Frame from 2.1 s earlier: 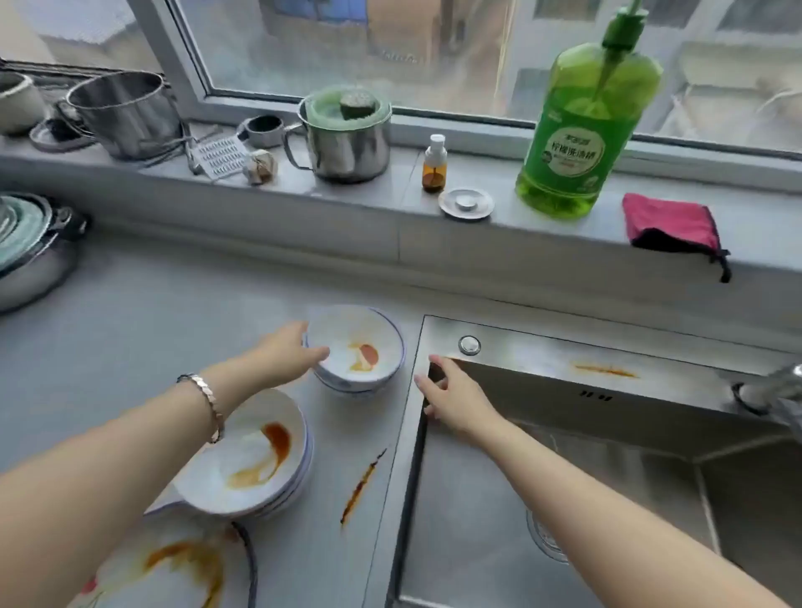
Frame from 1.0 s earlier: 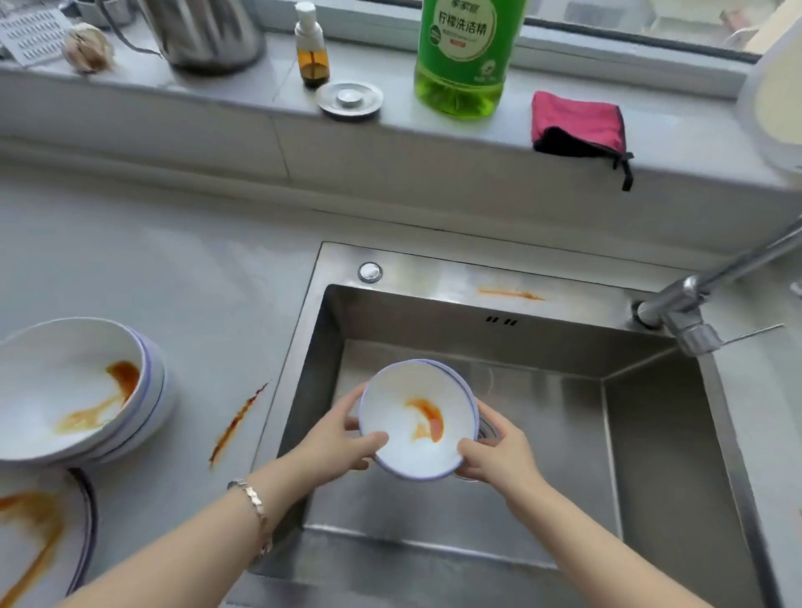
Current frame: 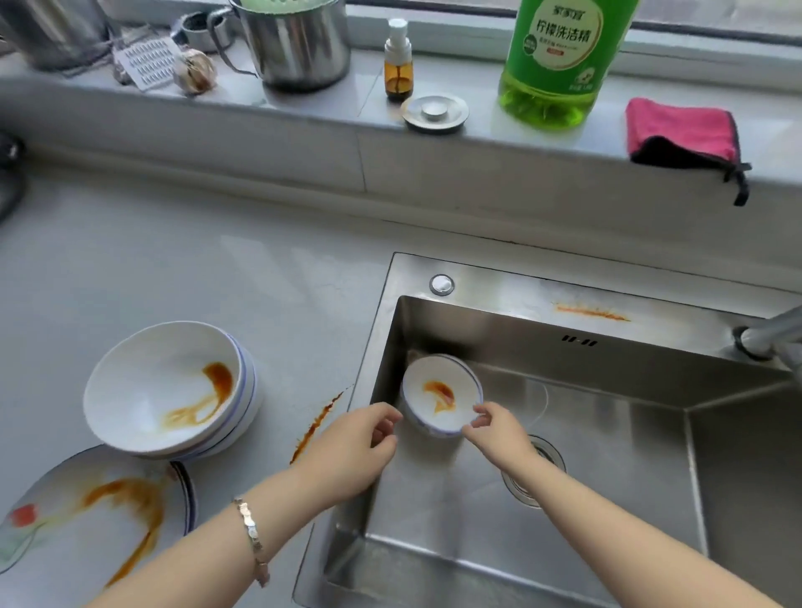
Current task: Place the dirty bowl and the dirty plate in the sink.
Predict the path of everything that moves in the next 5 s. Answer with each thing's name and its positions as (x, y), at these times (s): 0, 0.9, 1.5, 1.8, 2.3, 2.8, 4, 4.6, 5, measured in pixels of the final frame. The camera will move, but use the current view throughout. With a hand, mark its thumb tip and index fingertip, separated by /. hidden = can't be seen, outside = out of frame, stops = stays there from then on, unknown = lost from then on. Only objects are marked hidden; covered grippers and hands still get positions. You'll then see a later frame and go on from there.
white bowl with curved stain: (163, 386) (158, 392) (510, 430) (587, 445) (543, 409) (535, 398) stops
floral plate with long streak: (94, 539) (94, 539) (94, 539) hidden hidden hidden (186, 537) (601, 543) (622, 524)
floral plate with ring stain: hidden hidden hidden hidden hidden hidden hidden outside (754, 540)
left hand: (397, 426)/(407, 407) (96, 421)/(129, 347) (463, 459)/(463, 364) (555, 458)/(545, 396) (511, 422)/(501, 381) (510, 437)/(506, 420) (116, 482)/(128, 485) (526, 456)/(530, 448) (543, 475)/(536, 463)
right hand: (462, 428)/(470, 410) (214, 415)/(237, 353) (574, 471)/(569, 390) (632, 475)/(620, 418) (581, 426)/(573, 391) (576, 433)/(579, 411) (282, 499)/(263, 482) (710, 543)/(671, 535) (801, 547)/(779, 544)

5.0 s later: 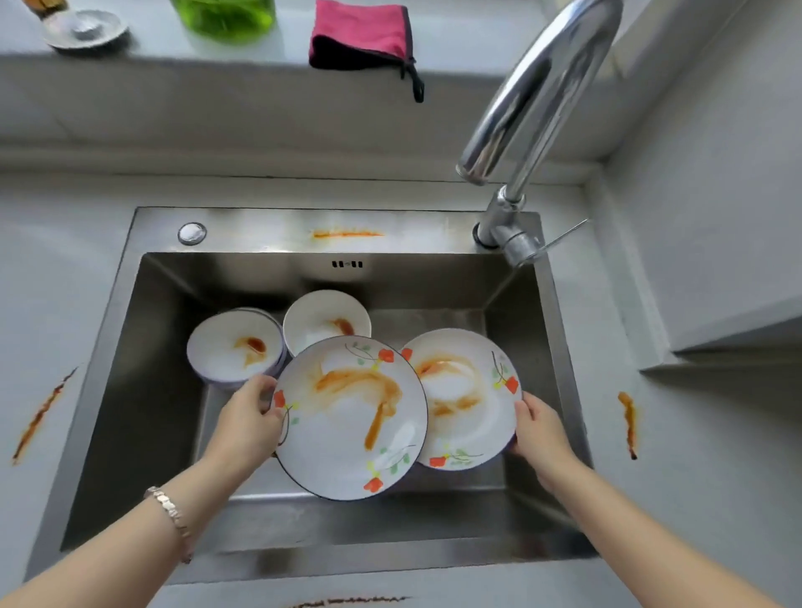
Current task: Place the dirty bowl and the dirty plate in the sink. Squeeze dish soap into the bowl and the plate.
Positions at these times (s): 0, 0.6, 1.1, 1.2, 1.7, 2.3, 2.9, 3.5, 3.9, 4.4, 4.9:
floral plate with long streak: (351, 417) (349, 421) (402, 426) (413, 431) (450, 431) (410, 442) stops
floral plate with ring stain: (457, 399) (421, 350) stops
green dish soap pump bottle: (223, 13) (223, 13) (223, 13) (223, 13) (223, 13) (223, 13) (223, 13) outside (302, 308) (471, 451) (482, 452)
left hand: (283, 395)/(285, 386) (291, 411)/(295, 395) (344, 414)/(350, 401) (357, 419)/(365, 406) (396, 420)/(401, 411) (277, 353)/(285, 356) outside outside (124, 272)/(188, 123) (496, 430)/(491, 362) (507, 394)/(485, 347)
right hand: (512, 394)/(495, 397) (463, 375)/(458, 365) (473, 380)/(469, 370) (484, 384)/(472, 374) (481, 406)/(470, 402) (365, 338)/(362, 343) outside outside (165, 297)/(254, 147) (481, 474)/(499, 361) (473, 315)/(459, 276)

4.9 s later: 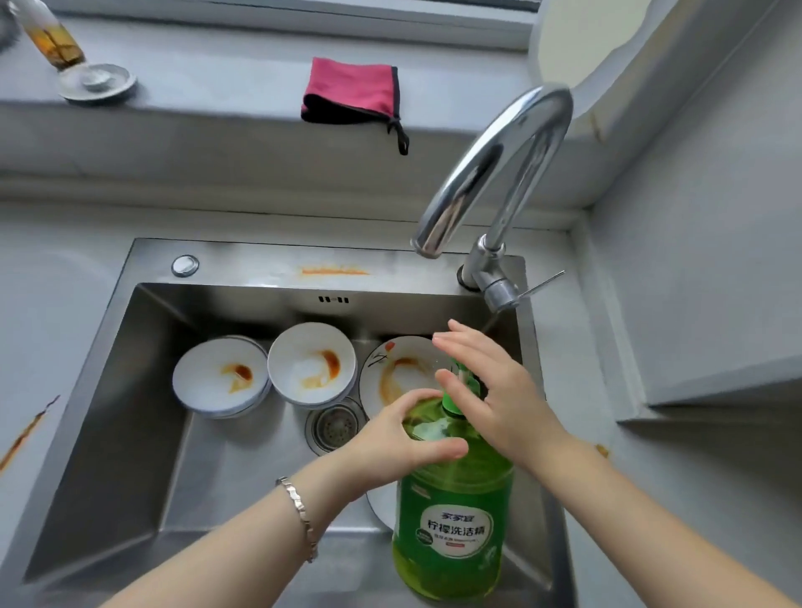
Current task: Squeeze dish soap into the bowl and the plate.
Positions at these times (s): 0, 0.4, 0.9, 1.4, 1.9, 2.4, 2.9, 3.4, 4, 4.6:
green dish soap pump bottle: (454, 499) (449, 499) (449, 493) (474, 548) outside outside (493, 601) (321, 496) (317, 489) (257, 493)
left hand: (470, 448)/(453, 398) (459, 428)/(441, 389) (460, 446)/(438, 392) (504, 522)/(466, 421) outside/(483, 509) (516, 585)/(482, 511) (519, 578)/(484, 483) (315, 469)/(303, 385) (294, 440)/(293, 393) (236, 453)/(236, 394)
right hand: (436, 370)/(427, 328) (439, 354)/(434, 335) (439, 357)/(428, 342) (472, 379)/(468, 349) (490, 451)/(480, 429) (499, 452)/(487, 438) (490, 421)/(479, 401) (313, 347)/(310, 324) (298, 349)/(295, 331) (231, 343)/(229, 321)

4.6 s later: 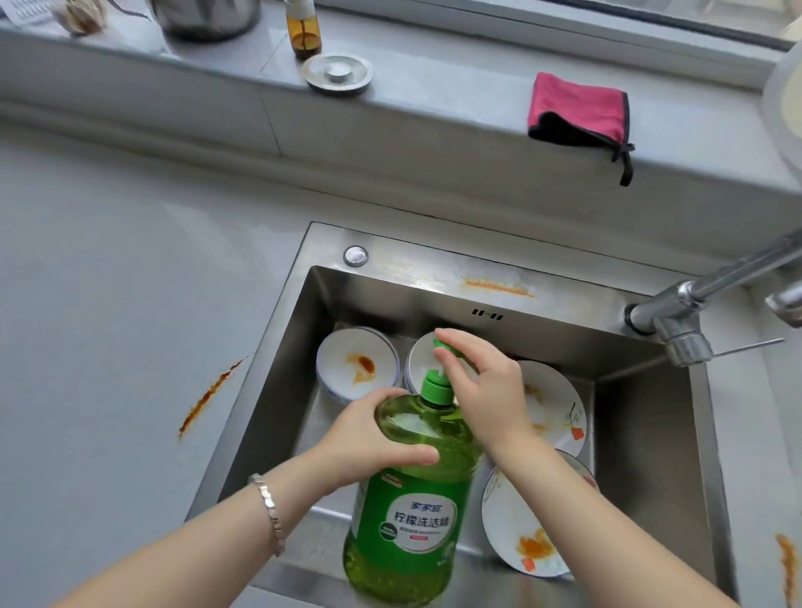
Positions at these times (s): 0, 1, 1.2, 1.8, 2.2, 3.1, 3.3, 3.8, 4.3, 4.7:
white bowl with blue rim: (357, 362) (357, 362) (357, 362) (357, 362) (357, 362) (357, 362) (358, 363) (348, 400) (361, 380) (361, 384)
white bowl with curved stain: (426, 361) (426, 361) (426, 361) (447, 371) (455, 385) (433, 479) stops
green dish soap pump bottle: (412, 498) (447, 491) (541, 502) (599, 444) (600, 432) (557, 427) (551, 419) (535, 416) (526, 422) (535, 432)
left hand: (437, 462)/(414, 397) (482, 491)/(453, 392) (559, 540)/(532, 422) (413, 394)/(405, 367) (408, 402)/(402, 371) (389, 471)/(381, 456) (347, 387)/(320, 386) (317, 419)/(309, 400) (332, 402)/(324, 381) (324, 408)/(318, 373)
right hand: (437, 350)/(434, 326) (476, 374)/(492, 362) (563, 423)/(578, 414) (603, 426)/(631, 407) (604, 416)/(637, 393) (583, 419)/(612, 394) (573, 412)/(599, 385) (560, 407)/(587, 381) (553, 414)/(577, 388) (559, 422)/(582, 395)

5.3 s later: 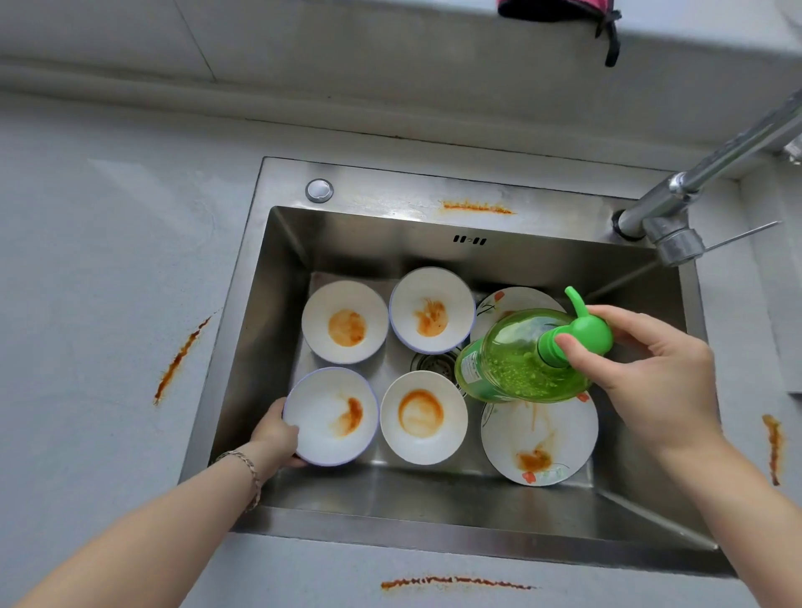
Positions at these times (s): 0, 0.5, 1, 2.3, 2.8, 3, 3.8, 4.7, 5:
white bowl with blue rim: (330, 416) (315, 404) stops
white bowl with blue rim: (431, 310) (431, 310) (433, 308) (382, 427) (371, 431) stops
green dish soap pump bottle: (524, 357) (528, 339) (560, 324) (543, 371) (561, 374) (545, 375) (495, 441) (450, 435) (353, 449)
left hand: (297, 429)/(300, 402) (327, 396)/(307, 379) (402, 328)/(393, 332) (335, 427)/(338, 421) (487, 440)/(472, 324) (568, 432)/(531, 286) (521, 401)/(485, 344) (470, 381)/(430, 323) (377, 394)/(351, 328)
right hand: (554, 340)/(580, 306) (565, 325)/(593, 293) (586, 314)/(627, 283) (565, 357)/(595, 322) (589, 332)/(618, 305) (599, 293)/(610, 272) (503, 279)/(498, 271) (441, 248)/(436, 240) (359, 264)/(358, 258)

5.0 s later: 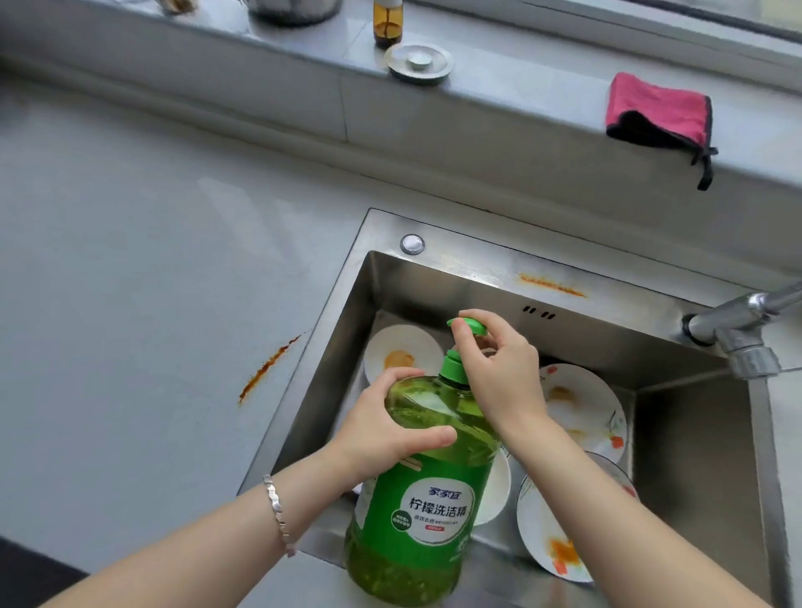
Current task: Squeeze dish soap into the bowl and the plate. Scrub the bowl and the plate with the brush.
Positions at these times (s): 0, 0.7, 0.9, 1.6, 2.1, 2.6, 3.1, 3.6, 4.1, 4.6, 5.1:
green dish soap pump bottle: (422, 489) (412, 479) (415, 479) outside outside outside (477, 322) (462, 165) (477, 172) hidden hidden
left hand: (457, 441)/(431, 374) (449, 432)/(429, 373) (450, 432)/(431, 373) outside/(447, 504) outside/(441, 559) outside/(465, 510) (479, 337)/(459, 227) (410, 252)/(409, 246) (511, 270)/(503, 293) unknown
right hand: (455, 319)/(452, 314) (453, 328)/(449, 327) (453, 329)/(450, 326) (480, 433)/(475, 443) (480, 478)/(466, 473) (506, 446)/(493, 437) (518, 180)/(537, 137) (482, 79)/(499, 57) (661, 211)/(652, 228) unknown

